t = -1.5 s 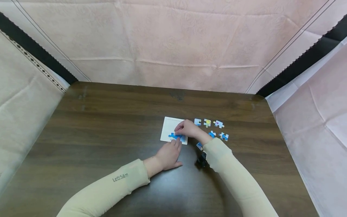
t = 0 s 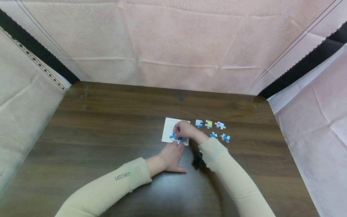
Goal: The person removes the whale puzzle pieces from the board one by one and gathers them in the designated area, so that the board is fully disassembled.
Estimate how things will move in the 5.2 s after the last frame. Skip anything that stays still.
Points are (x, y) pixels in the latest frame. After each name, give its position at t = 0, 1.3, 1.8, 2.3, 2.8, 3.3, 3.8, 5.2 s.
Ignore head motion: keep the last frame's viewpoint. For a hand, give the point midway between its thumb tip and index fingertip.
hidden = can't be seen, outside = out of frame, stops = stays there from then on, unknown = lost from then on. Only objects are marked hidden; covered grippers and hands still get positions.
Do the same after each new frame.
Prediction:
blue whale puzzle edge piece: (175, 138) (176, 138) (177, 136) (178, 135) (176, 135) (174, 131) (174, 127) (194, 129)
right hand: (174, 137) (174, 136) (176, 135) (176, 135) (175, 135) (172, 131) (173, 127) (192, 127)

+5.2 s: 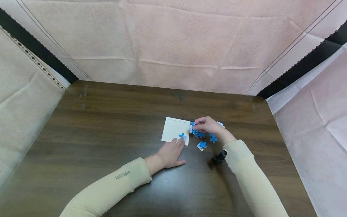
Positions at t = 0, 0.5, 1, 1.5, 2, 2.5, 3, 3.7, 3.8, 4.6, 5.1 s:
blue whale puzzle edge piece: (194, 128) (199, 131) (205, 135) (211, 142) (216, 150) stops
right hand: (191, 127) (198, 130) (204, 135) (212, 142) (216, 149) (216, 148) (209, 140) (183, 134) (182, 135) (182, 137) (183, 133)

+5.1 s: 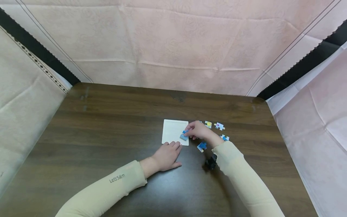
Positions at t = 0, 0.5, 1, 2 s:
light blue puzzle corner piece: (185, 135) (187, 134) (195, 138) (217, 143)
right hand: (183, 134) (187, 132) (195, 137) (217, 141)

